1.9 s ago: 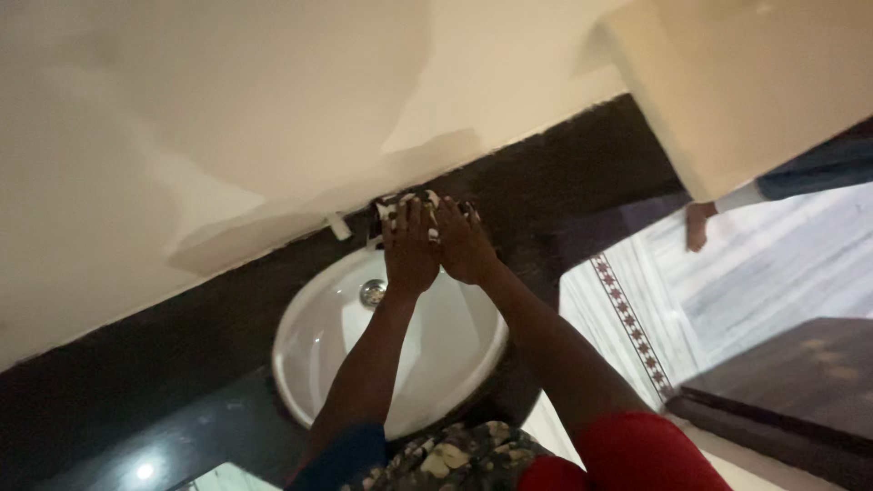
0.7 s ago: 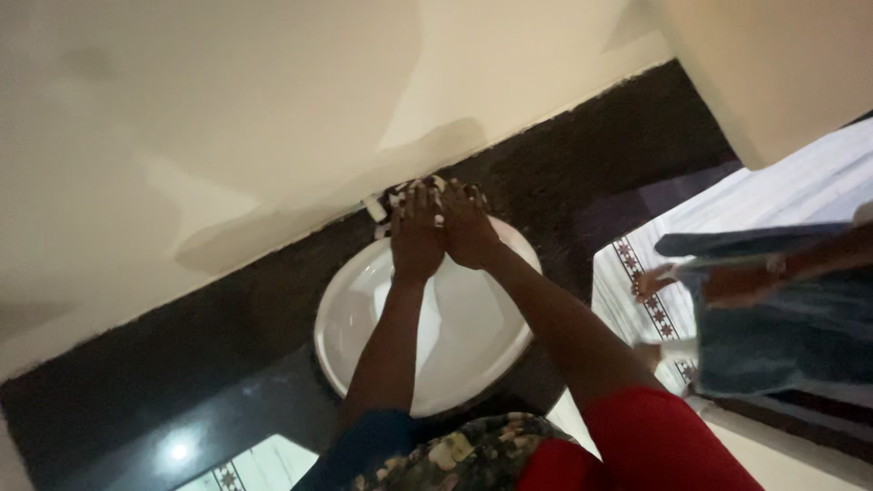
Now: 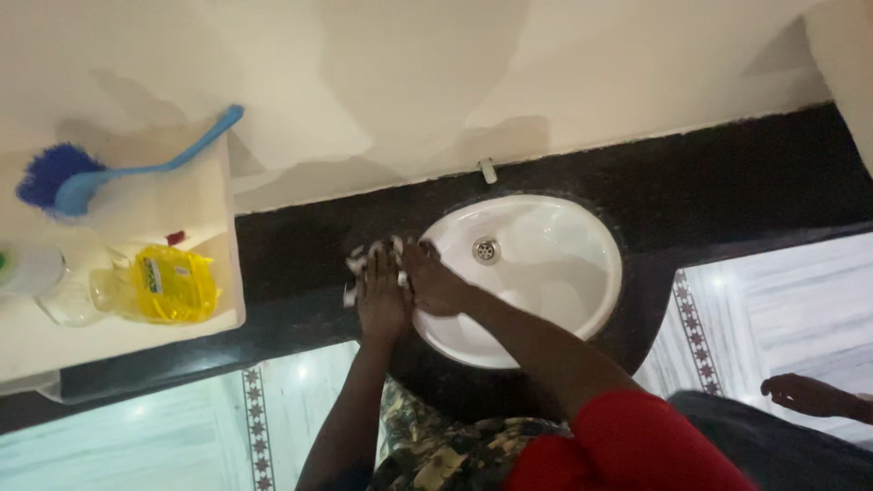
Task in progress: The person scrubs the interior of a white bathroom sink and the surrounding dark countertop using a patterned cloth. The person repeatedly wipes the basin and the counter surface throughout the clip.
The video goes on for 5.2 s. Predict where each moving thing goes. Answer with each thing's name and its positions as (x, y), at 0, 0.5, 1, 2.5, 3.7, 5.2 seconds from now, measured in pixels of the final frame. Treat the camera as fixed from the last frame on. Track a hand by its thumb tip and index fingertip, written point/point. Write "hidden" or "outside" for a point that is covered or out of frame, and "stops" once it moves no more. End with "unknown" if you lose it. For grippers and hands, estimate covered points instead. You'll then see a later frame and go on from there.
black and white patterned cloth: (390, 265) (362, 244) (353, 239) (370, 276) (623, 393) (588, 221)
left hand: (405, 285)/(389, 253) (365, 242)/(347, 227) (361, 245)/(346, 218) (380, 286)/(370, 255) (624, 424)/(640, 389) (579, 237)/(604, 204)
right hand: (408, 294)/(400, 252) (380, 266)/(367, 234) (370, 258)/(363, 225) (386, 298)/(383, 262) (607, 427)/(629, 395) (591, 250)/(602, 213)

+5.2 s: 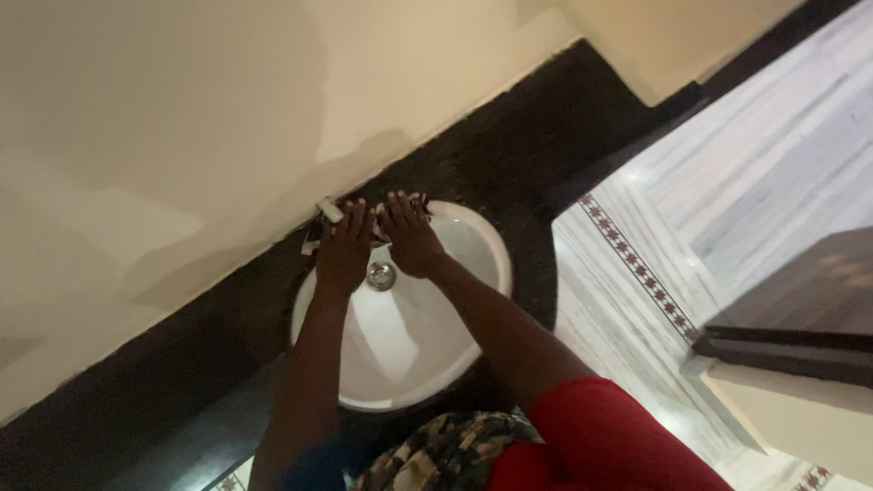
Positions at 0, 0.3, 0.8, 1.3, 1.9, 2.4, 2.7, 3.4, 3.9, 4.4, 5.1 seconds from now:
black and white patterned cloth: (371, 225) (328, 289) (387, 355) (428, 269) (435, 365) (498, 346) (498, 257) (500, 266) (451, 386) (395, 371) (355, 300)
left hand: (370, 245)/(371, 205) (337, 304)/(340, 271) (412, 378)/(399, 341) (464, 287)/(448, 255) (439, 387)/(442, 357) (502, 374)/(501, 339) (508, 285)/(492, 255) (512, 295)/(503, 265) (464, 410)/(460, 376) (416, 399)/(414, 375) (368, 322)/(358, 289)
right hand: (394, 248)/(384, 209) (335, 317)/(338, 274) (411, 373)/(397, 343) (453, 278)/(437, 252) (455, 390)/(446, 353) (507, 366)/(511, 327) (503, 277)/(500, 237) (506, 285)/(501, 245) (463, 412)/(457, 374) (414, 395)/(400, 359) (369, 329)/(355, 287)

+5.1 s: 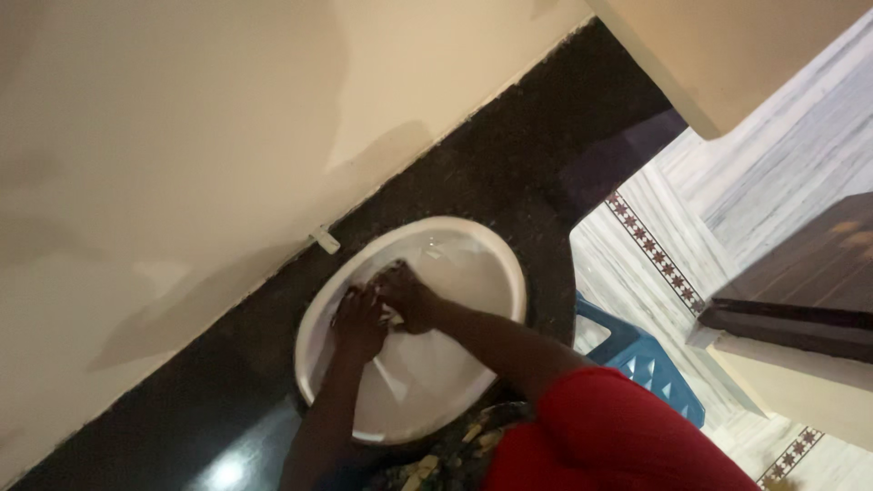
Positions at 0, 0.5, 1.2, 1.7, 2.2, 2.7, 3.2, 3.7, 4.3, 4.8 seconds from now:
black and white patterned cloth: (377, 299) (408, 359) (334, 377) (305, 328) (350, 235) (337, 358) (458, 309) (443, 173) (502, 225) (446, 333)
left hand: (390, 319)/(378, 288) (417, 380)/(413, 356) (340, 406)/(336, 398) (316, 346)/(313, 327) (370, 281)/(367, 266) (352, 379)/(347, 358) (468, 319)/(460, 290) (490, 158)/(446, 146) (520, 230)/(485, 203) (459, 352)/(449, 341)
right hand: (391, 326)/(376, 286) (418, 385)/(404, 357) (358, 412)/(358, 389) (277, 375)/(275, 336) (281, 303)/(290, 273) (357, 392)/(344, 369) (475, 332)/(466, 303) (450, 195)/(426, 172) (511, 240)/(502, 208) (458, 365)/(450, 334)

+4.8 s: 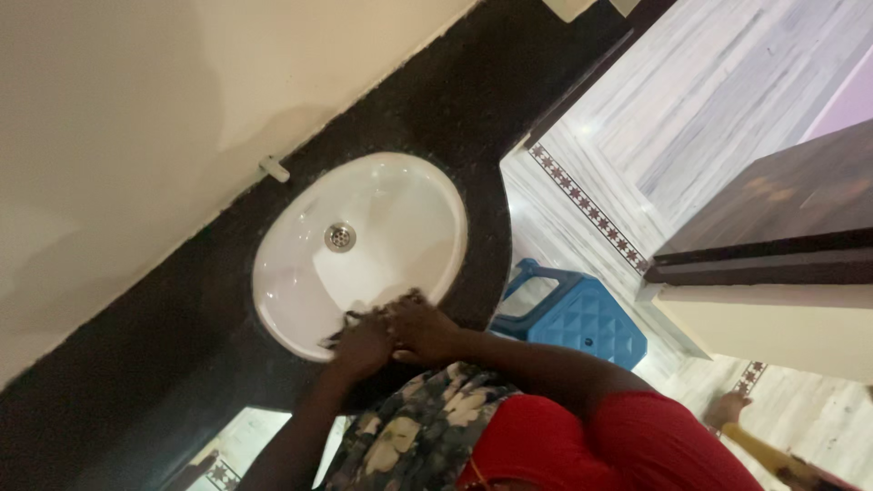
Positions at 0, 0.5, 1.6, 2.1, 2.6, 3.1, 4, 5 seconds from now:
black and white patterned cloth: (381, 322) (445, 306) (412, 147) (313, 275) (291, 302) (381, 263) (349, 337) (360, 311)
left hand: (395, 340)/(386, 329) (457, 327)/(454, 293) (417, 156)/(420, 127) (323, 304)/(306, 291) (328, 310)/(303, 290) (411, 264)/(385, 246) (376, 346)/(349, 329) (379, 340)/(362, 306)
right hand: (393, 354)/(384, 323) (463, 359)/(460, 309) (426, 195)/(429, 152) (404, 260)/(403, 227) (323, 321)/(308, 290) (407, 261)/(392, 241) (407, 350)/(366, 315) (407, 316)/(374, 293)

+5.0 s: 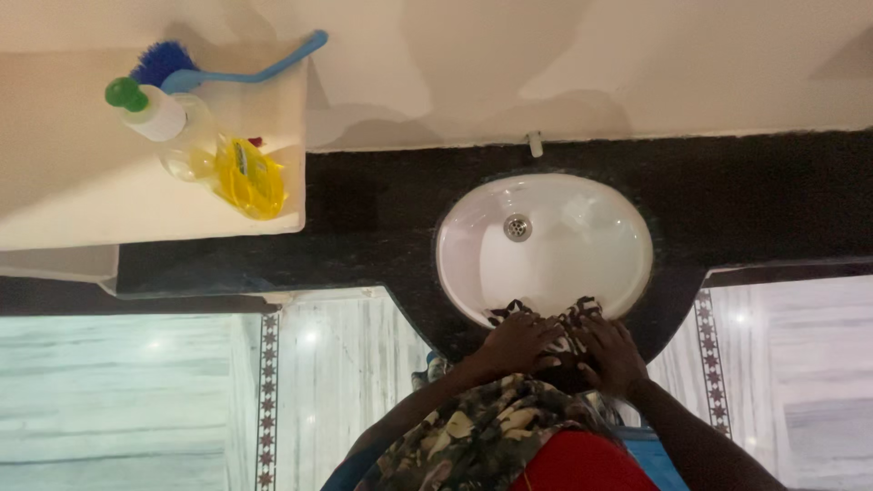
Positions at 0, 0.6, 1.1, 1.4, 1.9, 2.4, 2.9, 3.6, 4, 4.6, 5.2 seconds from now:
black and white patterned cloth: (551, 330) (493, 324) (480, 324) (486, 321) (458, 321) (438, 268) (449, 239) (600, 307) (599, 314) (539, 331) (663, 322)
left hand: (555, 366)/(558, 329) (500, 361)/(501, 329) (490, 358)/(487, 320) (488, 342)/(486, 320) (470, 323)/(459, 296) (465, 254)/(439, 221) (484, 232)/(470, 188) (613, 331)/(608, 298) (602, 320)/(596, 288) (548, 326)/(542, 301) (670, 341)/(657, 305)
right hand: (579, 366)/(573, 327) (515, 366)/(507, 339) (518, 357)/(508, 324) (516, 354)/(511, 324) (483, 343)/(479, 307) (463, 297)/(462, 264) (462, 311)/(451, 279) (649, 323)/(617, 295) (624, 314)/(613, 281) (547, 338)/(539, 297) (678, 337)/(673, 295)

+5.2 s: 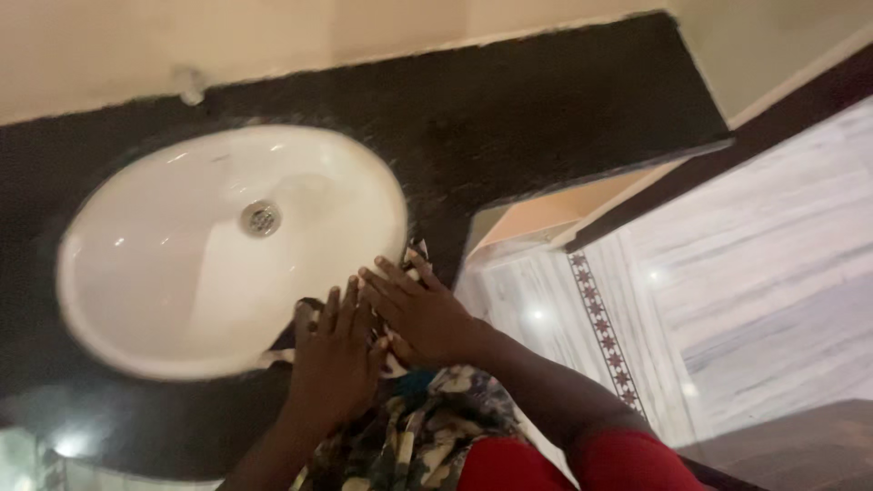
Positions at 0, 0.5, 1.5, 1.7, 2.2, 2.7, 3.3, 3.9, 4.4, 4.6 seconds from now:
black and white patterned cloth: (366, 316) (453, 145) (436, 111) (387, 92) (177, 100) (189, 192) (247, 289) (299, 361) (343, 326) (381, 296)
left hand: (380, 339)/(360, 293) (458, 153)/(458, 116) (444, 123)/(448, 94) (394, 107)/(396, 73) (190, 154)/(180, 100) (213, 237)/(189, 186) (250, 311)/(255, 292) (343, 421)/(288, 349) (394, 384)/(334, 313) (431, 357)/(365, 288)
right hand: (384, 333)/(367, 278) (464, 148)/(471, 94) (446, 145)/(461, 96) (399, 122)/(409, 72) (243, 131)/(192, 97) (225, 221)/(203, 183) (264, 311)/(263, 280) (336, 408)/(312, 339) (384, 344)/(357, 299) (405, 314)/(381, 271)

